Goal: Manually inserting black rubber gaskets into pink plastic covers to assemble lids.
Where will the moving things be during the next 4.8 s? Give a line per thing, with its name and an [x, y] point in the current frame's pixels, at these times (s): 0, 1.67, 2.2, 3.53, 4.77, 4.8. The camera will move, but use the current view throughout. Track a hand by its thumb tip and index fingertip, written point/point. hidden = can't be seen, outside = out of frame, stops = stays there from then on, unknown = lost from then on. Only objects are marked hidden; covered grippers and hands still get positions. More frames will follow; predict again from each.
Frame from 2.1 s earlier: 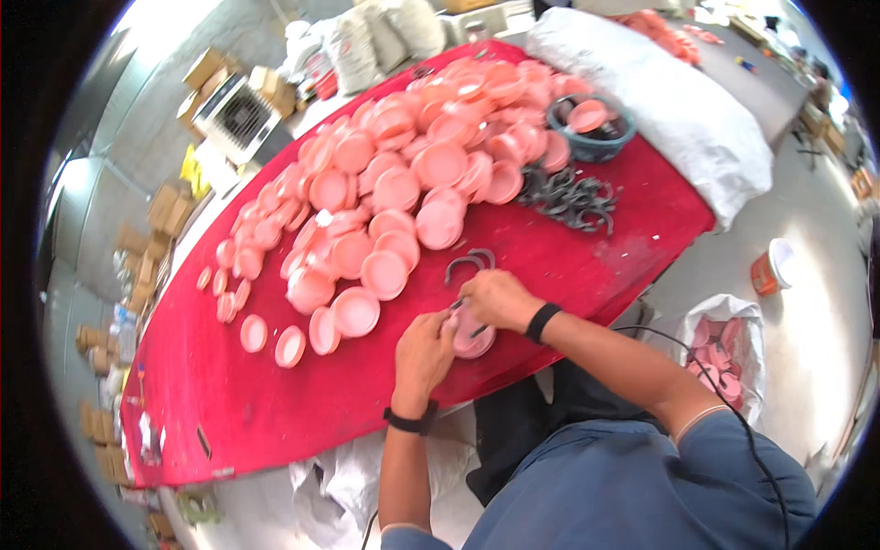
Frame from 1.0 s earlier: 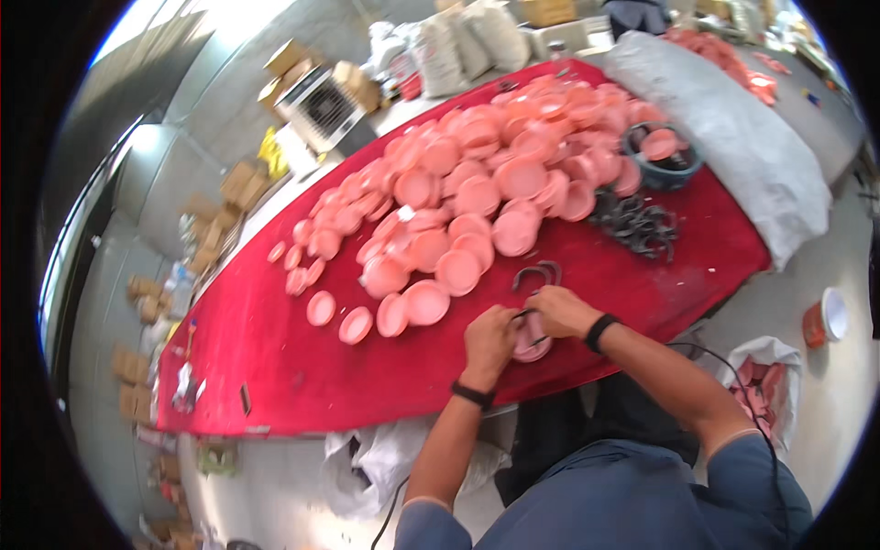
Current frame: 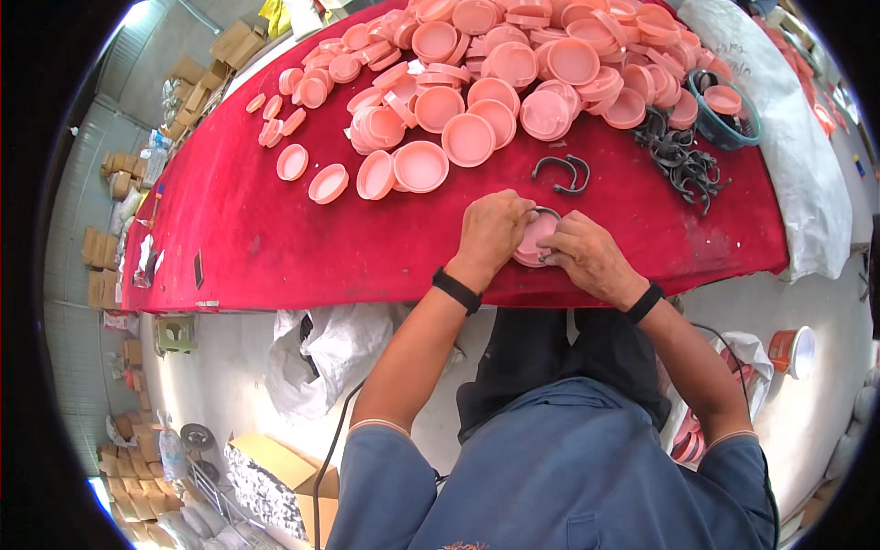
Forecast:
pink plastic lid: [538, 239] hidden [515, 224] hidden hidden hidden
pink plastic lid: [467, 140] [467, 140] [467, 140] [476, 136] [530, 223] [532, 224]
black curved gasket: [549, 213] hidden [495, 231] hidden hidden hidden
black curved gasket: [586, 169] hidden hidden [571, 170] [588, 224] [585, 226]
left hand: [533, 216]/[532, 207] [543, 254]/[518, 192] [516, 253]/[500, 209] [494, 162]/[463, 111] [519, 255]/[515, 191] [516, 249]/[520, 185]
right hand: [551, 259]/[545, 251] [518, 232]/[524, 216] [509, 255]/[502, 236] [574, 172]/[585, 169] [600, 200]/[592, 201] [590, 206]/[582, 208]

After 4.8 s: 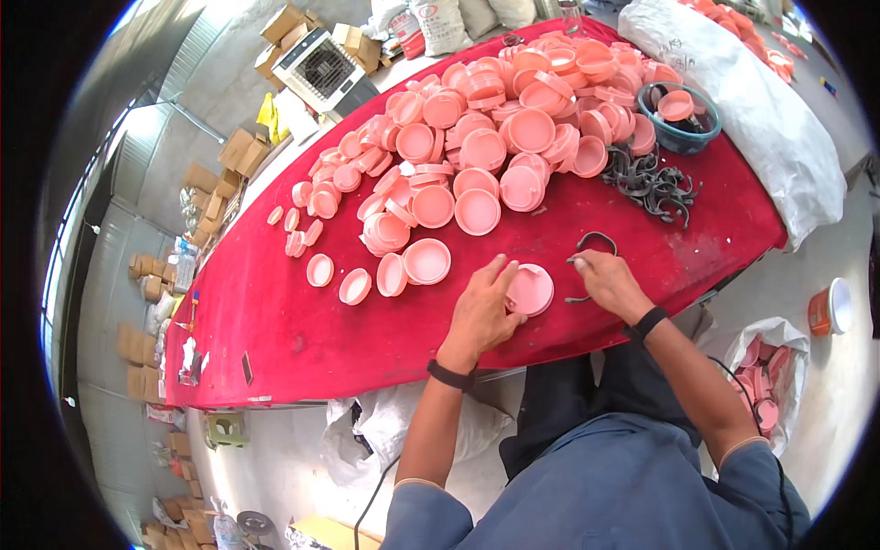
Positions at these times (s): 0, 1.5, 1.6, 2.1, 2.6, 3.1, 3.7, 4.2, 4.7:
pink plastic lid: [528, 290] [546, 297] [548, 295] [547, 295] [546, 297] [545, 294] [545, 291] [537, 291] [540, 284]
black curved gasket: [580, 278] [546, 270] [555, 265] [555, 266] [554, 273] [565, 273] [562, 267] [552, 269] hidden
left hand: [525, 314]/[513, 259] [539, 273]/[535, 268] [544, 272]/[539, 267] [544, 272]/[541, 264] [544, 274]/[542, 267] [546, 272]/[546, 266] [537, 275]/[528, 269] [516, 262]/[525, 266] [516, 262]/[529, 269]
right hand: [580, 259]/[576, 262] [554, 279]/[560, 272] [556, 275]/[565, 270] [563, 272]/[562, 266] [569, 285]/[566, 274] [563, 312]/[562, 305] [560, 304]/[556, 291] [549, 278]/[556, 268] [538, 283]/[550, 276]

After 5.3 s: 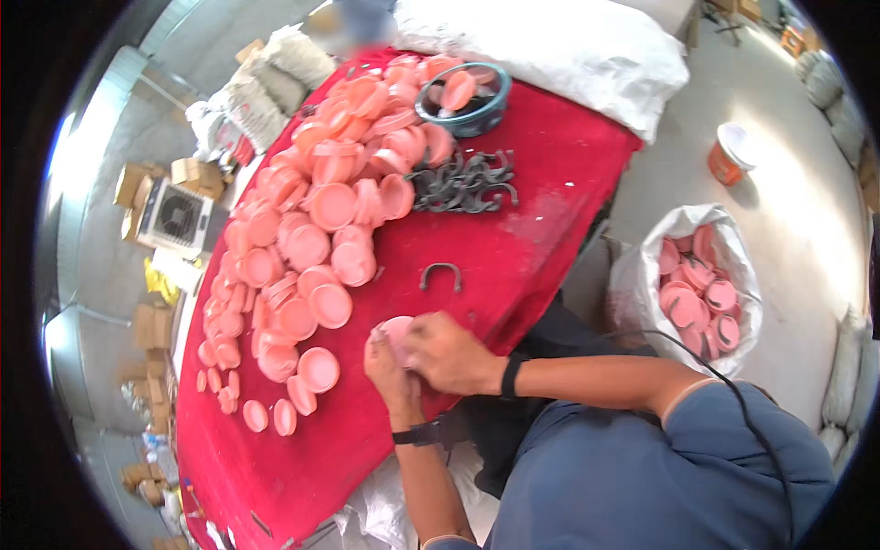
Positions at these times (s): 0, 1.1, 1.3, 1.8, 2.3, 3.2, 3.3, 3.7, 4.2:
pink plastic lid: [353, 264] [366, 283] [382, 334] [400, 338] [424, 303] [439, 313] stops
black curved gasket: [441, 267] [441, 267] [433, 274] [455, 273] [421, 276] [422, 293] stops
left hand: [377, 331]/[390, 323] [390, 293]/[338, 265] [395, 336]/[361, 323] [419, 347]/[381, 342] [449, 317]/[396, 297] [417, 300]/[411, 299] [420, 299]/[413, 300] stops
right hand: [415, 367]/[403, 348] [472, 274]/[470, 253] [441, 271]/[438, 260] [459, 273]/[454, 268] [428, 274]/[423, 273] [432, 289]/[434, 288] [435, 290]/[436, 289] [453, 319]/[443, 318] [462, 315]/[452, 319]

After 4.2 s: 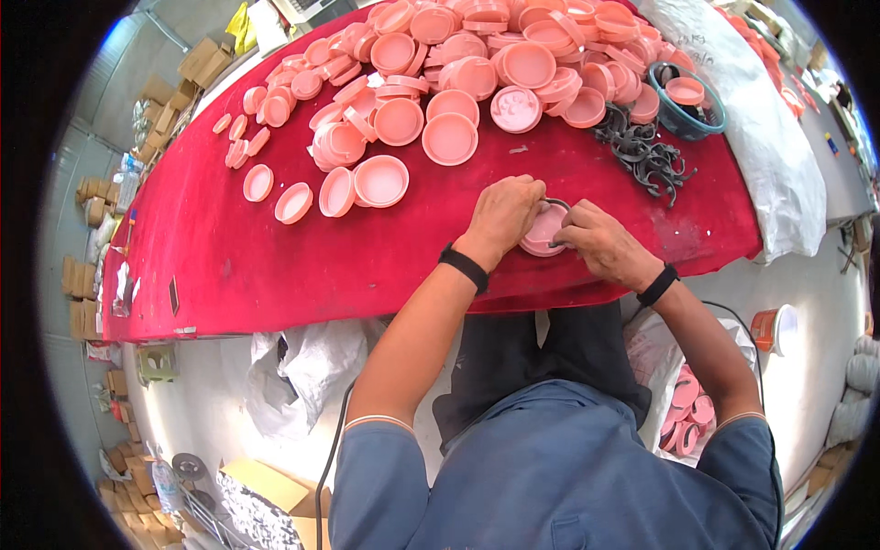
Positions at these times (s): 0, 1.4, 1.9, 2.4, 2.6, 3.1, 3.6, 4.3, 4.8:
pink plastic lid: [545, 228] [542, 220] [533, 226] [543, 210] [603, 238] [722, 392] hidden hidden hidden
pink plastic lid: [450, 139] [450, 139] [450, 139] [450, 139] [450, 139] [456, 137] [511, 180] [578, 255] [612, 259]
left hand: [544, 204]/[536, 201] [526, 214]/[514, 206] [523, 193]/[532, 199] [535, 201]/[551, 204] [612, 239]/[612, 225] [474, 167]/[435, 114] [510, 207]/[496, 152] [530, 238]/[545, 257] [542, 225]/[542, 265]
right hand: [573, 248]/[564, 243] [560, 218]/[571, 204] [535, 231]/[557, 217] [546, 263]/[550, 216] [602, 281]/[616, 232] [710, 410]/[724, 392] [614, 259]/[603, 240] [584, 252]/[578, 233] [603, 253]/[551, 263]

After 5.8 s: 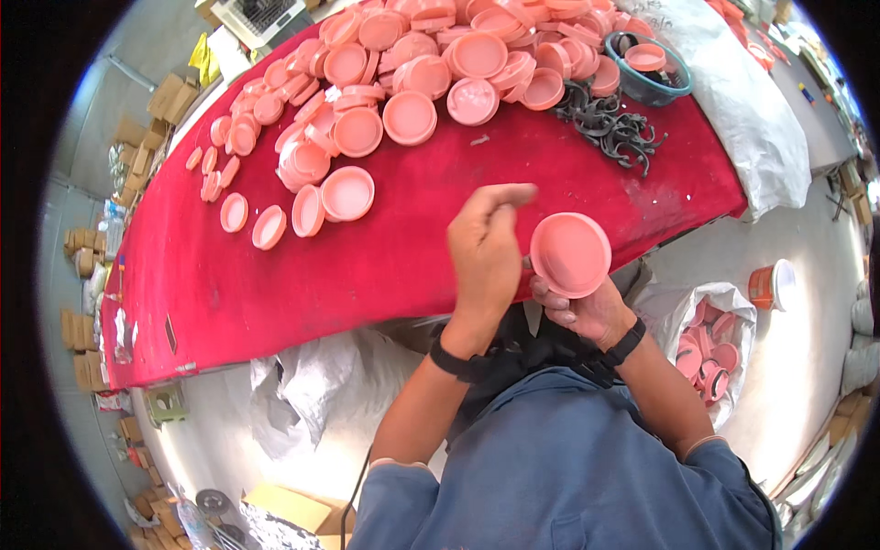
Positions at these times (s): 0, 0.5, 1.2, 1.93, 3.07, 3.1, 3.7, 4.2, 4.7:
pink plastic lid: [571, 254] [491, 214] [492, 210] [470, 226] [463, 250] [464, 250] [465, 251] [468, 252] [473, 255]
black curved gasket: hidden hidden hidden [549, 158] [476, 213] [476, 213] [469, 219] [472, 220] [472, 227]
black curved gasket: hidden hidden hidden [575, 172] [546, 158] stops
left hand: [514, 209]/[525, 192] [486, 252]/[465, 197] [496, 243]/[474, 188] [472, 254]/[463, 202] [462, 229]/[449, 222] [462, 228]/[449, 222] [462, 225]/[459, 214] [463, 226]/[460, 215] [461, 231]/[464, 222]
right hand: [571, 242]/[540, 261] [534, 193]/[542, 197] [583, 136]/[590, 128] [575, 158]/[563, 163] [485, 212]/[480, 206] [483, 214]/[479, 208] [486, 230]/[487, 223] stops

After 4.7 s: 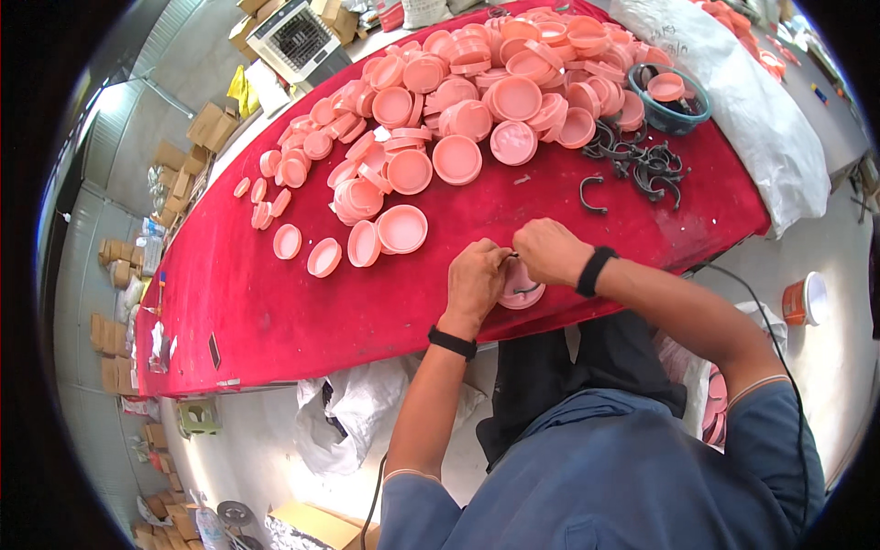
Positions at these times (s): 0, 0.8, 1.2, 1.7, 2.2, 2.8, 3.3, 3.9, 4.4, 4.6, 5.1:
pink plastic lid: [520, 282] [519, 281] [523, 274] [513, 283] [521, 269] [535, 254] [632, 309] hidden hidden hidden hidden
pink plastic lid: [400, 228] [400, 228] [400, 228] [400, 228] [400, 228] [400, 228] [400, 228] [400, 228] [400, 228] [400, 228] [426, 204]
black curved gasket: [517, 257] [526, 255] [531, 246] [512, 255] [543, 264] [542, 260] [626, 301] hidden hidden hidden hidden
black curved gasket: [583, 194] [583, 194] [583, 194] [583, 194] [583, 194] [583, 194] [583, 194] [583, 188] [590, 260] [604, 266] [643, 300]
left hand: [507, 261]/[510, 253] [513, 260]/[511, 252] [517, 256]/[515, 246] [501, 264]/[493, 259] [500, 239]/[501, 235] [518, 232]/[515, 215] [651, 318]/[636, 269] [578, 216]/[585, 198] [565, 249]/[580, 252] [532, 282]/[519, 259] [426, 225]/[421, 208]
right hand: [527, 258]/[528, 255] [537, 303]/[528, 299] [533, 295]/[520, 286] [528, 302]/[514, 289] [529, 285]/[546, 263] [541, 285]/[550, 248] [634, 316]/[641, 287] [678, 349]/[674, 342] [609, 247]/[595, 240] [615, 252]/[602, 243] [651, 291]/[644, 274]

